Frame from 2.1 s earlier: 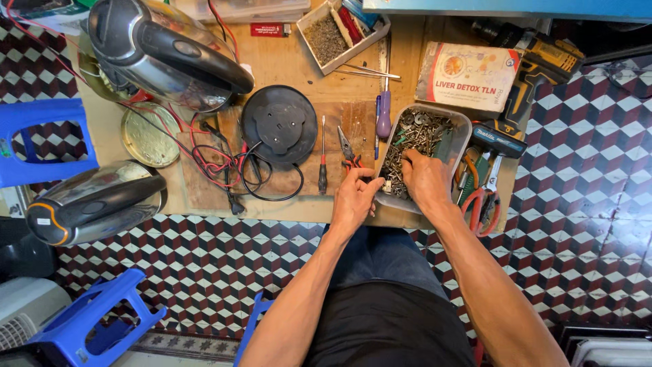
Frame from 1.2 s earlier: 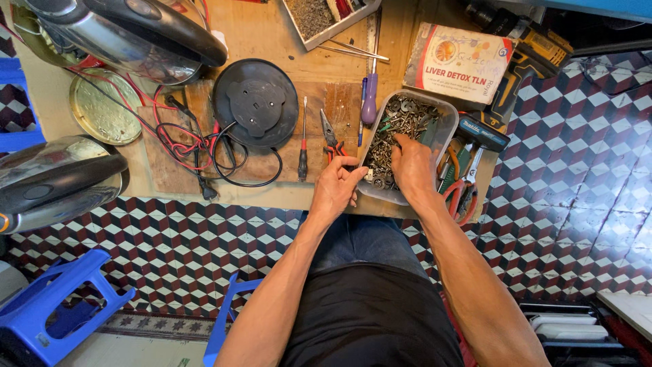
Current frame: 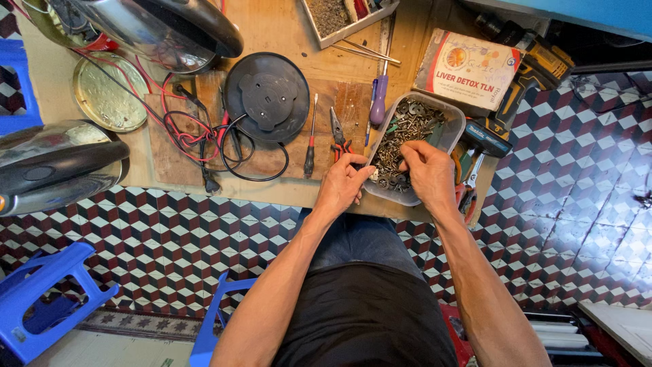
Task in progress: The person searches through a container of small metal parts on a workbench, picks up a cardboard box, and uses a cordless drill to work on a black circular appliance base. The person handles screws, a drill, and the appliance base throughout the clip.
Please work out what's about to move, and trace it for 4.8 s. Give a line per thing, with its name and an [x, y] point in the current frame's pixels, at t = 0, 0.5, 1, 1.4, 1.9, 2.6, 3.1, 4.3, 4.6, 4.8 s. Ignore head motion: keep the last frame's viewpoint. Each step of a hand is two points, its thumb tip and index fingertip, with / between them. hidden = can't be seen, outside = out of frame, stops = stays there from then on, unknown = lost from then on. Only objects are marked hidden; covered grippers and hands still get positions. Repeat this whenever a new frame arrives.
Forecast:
left hand: [372, 170]/[366, 164] [372, 169]/[361, 151] [382, 179]/[383, 170] [380, 181]/[378, 176] [380, 182]/[379, 178] [379, 180]/[378, 176] [378, 179]/[377, 173] [396, 169]/[399, 125] [395, 176]/[391, 149] [392, 172]/[391, 135]
right hand: [405, 147]/[400, 146] [418, 157]/[405, 162] [407, 169]/[395, 174] [400, 150]/[399, 143] [393, 151]/[394, 141] [401, 161]/[396, 158] [417, 169]/[413, 159] [425, 171]/[421, 165] [415, 166]/[414, 159] [419, 140]/[419, 130]

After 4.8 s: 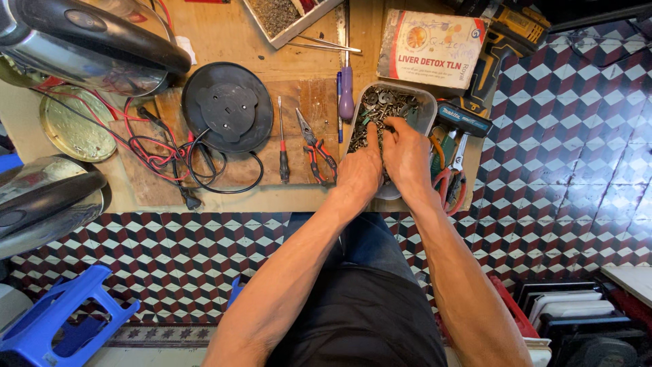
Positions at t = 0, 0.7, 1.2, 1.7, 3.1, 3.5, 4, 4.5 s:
left hand: [370, 166]/[364, 128] [364, 183]/[360, 156] [339, 176]/[337, 151] [339, 175]/[339, 152] [339, 176]/[339, 155] [339, 178]/[339, 156] [353, 164]/[351, 145] [373, 163]/[380, 149]
right hand: [388, 132]/[388, 120] [373, 136]/[375, 127] [376, 136]/[382, 120] [377, 143]/[384, 126] [382, 125]/[385, 121] [381, 122]/[390, 122] [386, 148]/[379, 149] [394, 157]/[384, 162]

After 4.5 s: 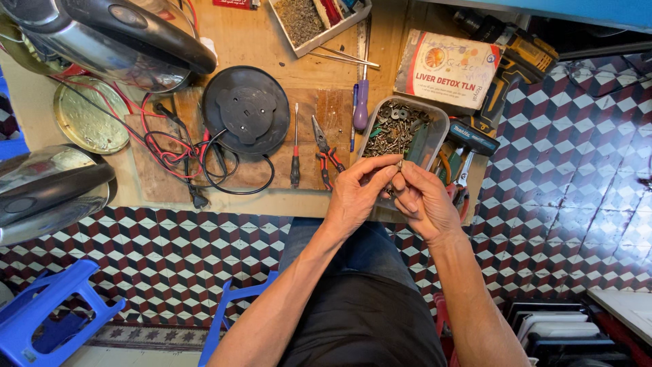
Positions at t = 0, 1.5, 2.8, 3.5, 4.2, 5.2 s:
left hand: [392, 170]/[399, 157] [370, 168]/[370, 166] [369, 170]/[370, 166] [365, 170]/[366, 164] [367, 143]/[374, 113] [293, 55]/[312, 70]
right hand: [410, 166]/[400, 170] [377, 176]/[378, 149] [393, 136]/[396, 126] [403, 142]/[390, 143] [404, 133]/[387, 129] [330, 73]/[317, 56]

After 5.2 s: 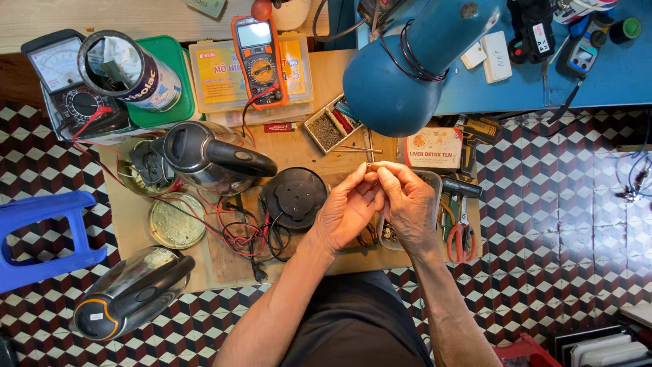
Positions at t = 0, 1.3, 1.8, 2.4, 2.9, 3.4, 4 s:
left hand: [360, 167]/[371, 172] [377, 170]/[383, 162] [347, 184]/[353, 176] [168, 215]/[178, 215] [131, 182]/[143, 170] [351, 259]/[349, 262] [394, 235]/[385, 226]
right hand: [383, 172]/[373, 166] [395, 167]/[385, 167] [366, 179]/[359, 176] [349, 229]/[343, 226] [369, 251]/[363, 255] [416, 224]/[422, 212] [415, 218]/[420, 223]

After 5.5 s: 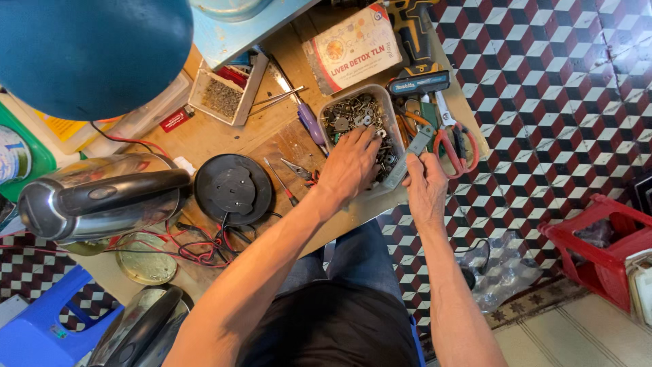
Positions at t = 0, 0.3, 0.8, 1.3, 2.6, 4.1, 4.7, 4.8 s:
black round kettle base: [233, 190] [233, 190] [233, 190] [233, 190] [233, 190] [233, 190] [226, 196] [221, 200]
flat green metal strip: [409, 156] [411, 156] [410, 155] [411, 156] [393, 147] [371, 152] stops
small metal screw: hidden hidden hidden hidden [376, 141] [303, 166] [244, 193] [232, 196]
left hand: [375, 170]/[378, 140] [367, 162]/[374, 144] [368, 176]/[368, 157] [383, 151]/[382, 145] [368, 141]/[375, 152] [196, 236]/[192, 228] [229, 202]/[207, 194] [225, 203]/[205, 194]
right hand: [412, 156]/[410, 171] [413, 155]/[411, 170] [413, 155]/[412, 167] [414, 155]/[414, 166] [396, 155]/[401, 150] [312, 168]/[310, 165] [246, 189]/[247, 188] [232, 191]/[233, 191]

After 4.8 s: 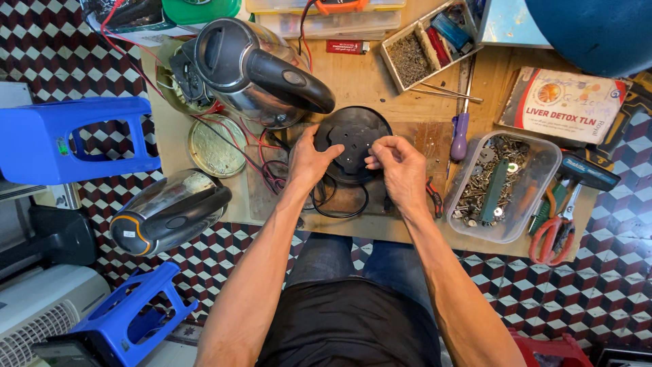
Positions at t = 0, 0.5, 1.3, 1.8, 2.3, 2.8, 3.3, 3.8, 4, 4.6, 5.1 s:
black round kettle base: [352, 145] [353, 145] [356, 149] [360, 151] [359, 151] [357, 155] [368, 161] [376, 158] [372, 151] [375, 149] [384, 176]
yellow and black cordless drill: [632, 108] [632, 108] [632, 108] [632, 108] [632, 108] [632, 108] [632, 108] [639, 93] [646, 90] outside [649, 354]
small metal screw: [371, 149] [347, 139] [353, 141] [357, 145] hidden hidden hidden hidden hidden hidden hidden
left hand: [342, 148]/[318, 125] [342, 146]/[330, 145] [351, 151]/[333, 146] [353, 156]/[341, 146] [354, 153]/[348, 144] [349, 146]/[343, 141] [355, 156]/[350, 145] [361, 155]/[355, 143] [356, 150]/[351, 141] [357, 148]/[355, 136] [368, 179]/[369, 160]
right hand: [376, 145]/[374, 145] [351, 138]/[352, 137] [356, 142]/[360, 140] [362, 157]/[360, 146] [368, 154]/[363, 141] [367, 154]/[365, 138] [614, 249]/[579, 243] [606, 117]/[610, 110] [605, 122]/[611, 115] outside [617, 336]/[625, 298]

